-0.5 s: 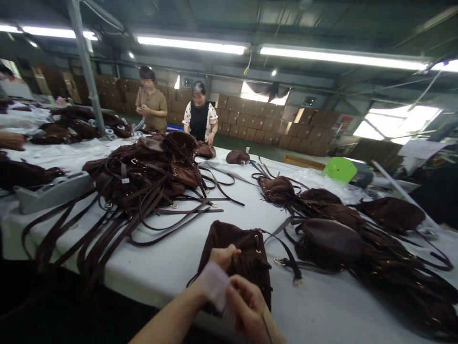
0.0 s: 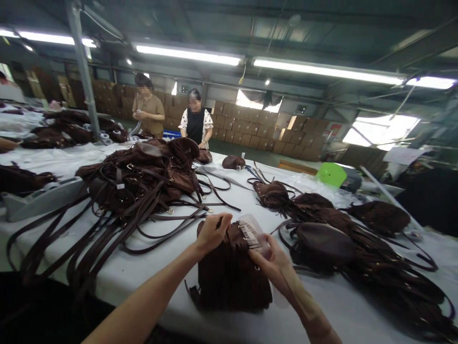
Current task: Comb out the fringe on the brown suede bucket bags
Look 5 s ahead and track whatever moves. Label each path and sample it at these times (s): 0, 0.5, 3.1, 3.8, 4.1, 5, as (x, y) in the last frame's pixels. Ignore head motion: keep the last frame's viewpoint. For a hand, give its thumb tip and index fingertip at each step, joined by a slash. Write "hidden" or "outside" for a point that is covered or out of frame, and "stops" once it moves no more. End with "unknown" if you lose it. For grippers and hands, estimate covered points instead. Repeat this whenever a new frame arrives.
brown suede fringed bucket bag: (231, 272) (209, 278) hidden (228, 271) (231, 281) (223, 275)
pale pink plastic comb: (258, 241) hidden hidden hidden (272, 267) (292, 270)
left hand: (231, 216)/(227, 231) (240, 221)/(239, 211) unknown
right hand: (249, 249)/(255, 240) (222, 236)/(221, 253) unknown

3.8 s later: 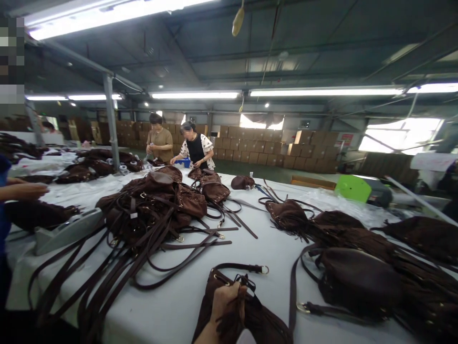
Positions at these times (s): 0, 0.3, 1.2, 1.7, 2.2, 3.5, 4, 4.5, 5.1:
brown suede fringed bucket bag: (242, 313) (244, 328) (233, 320) (227, 308) (232, 311) (224, 297) (211, 295) (194, 293) (222, 296)
pale pink plastic comb: hidden (289, 308) (314, 314) (293, 343) outside (259, 272) (268, 258) (249, 302) (248, 262)
left hand: (240, 287)/(241, 298) (236, 281)/(239, 292) (228, 286)/(214, 285) (232, 297)/(227, 299) (270, 326)/(264, 342) (237, 234)/(243, 236) (235, 230)/(237, 237) unknown

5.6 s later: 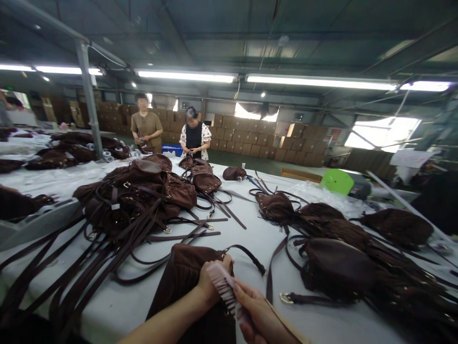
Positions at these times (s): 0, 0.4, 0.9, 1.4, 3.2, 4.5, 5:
brown suede fringed bucket bag: (192, 291) (197, 299) (202, 288) (198, 289) (210, 284) hidden (198, 292)
pale pink plastic comb: (229, 294) (241, 292) (262, 270) (261, 300) hidden (267, 306) (255, 294)
left hand: (238, 266)/(235, 266) (231, 271)/(231, 272) (246, 230)/(236, 236) (246, 250)/(258, 225) (255, 241)/(247, 241) unknown
right hand: (231, 276)/(222, 278) (265, 302)/(252, 287) (252, 261)/(244, 244) (232, 248)/(233, 253) unknown

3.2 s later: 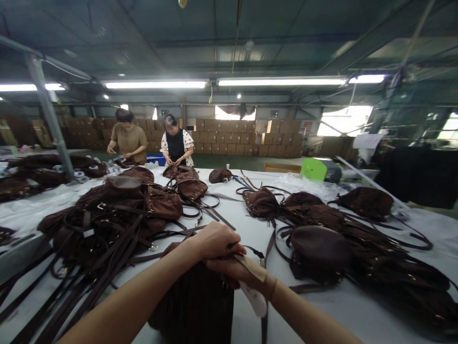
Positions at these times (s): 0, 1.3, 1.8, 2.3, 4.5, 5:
brown suede fringed bucket bag: (197, 298) hidden (187, 310) (189, 320) (203, 272) (196, 311)
pale pink plastic comb: hidden (253, 309) (242, 298) (233, 289) hidden (216, 300)

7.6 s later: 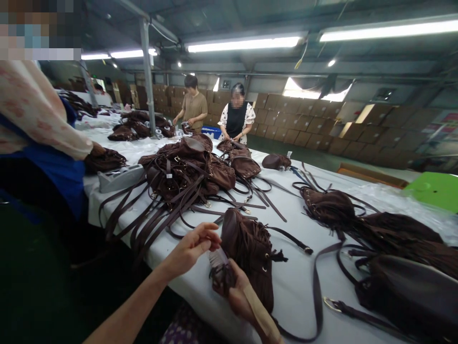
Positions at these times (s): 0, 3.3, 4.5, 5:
brown suede fringed bucket bag: (247, 258) (229, 259) (239, 263) (232, 263)
pale pink plastic comb: (220, 268) hidden hidden (257, 280)
left hand: (213, 242)/(217, 231) (229, 234)/(232, 230) (231, 236)/(228, 241) unknown

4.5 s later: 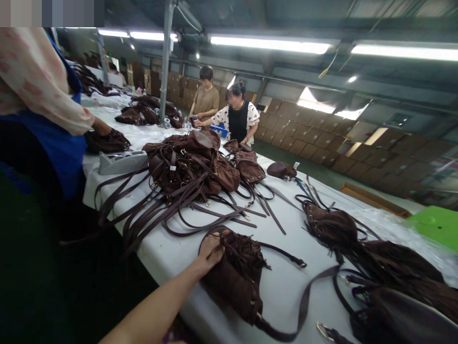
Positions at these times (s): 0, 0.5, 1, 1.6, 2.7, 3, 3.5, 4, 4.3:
brown suede fringed bucket bag: (235, 272) (228, 271) (230, 272) (233, 274) (235, 283) (224, 264) (222, 248) (221, 253) (223, 259)
pale pink plastic comb: hidden (252, 294) (256, 296) (259, 285) (254, 281) (244, 287) (245, 281) (246, 274) (246, 270)
right hand: (212, 318)/(213, 282) (254, 291)/(256, 282) (260, 299)/(258, 289) (270, 290)/(265, 270) (255, 269)/(245, 275) (251, 281)/(237, 270) unknown

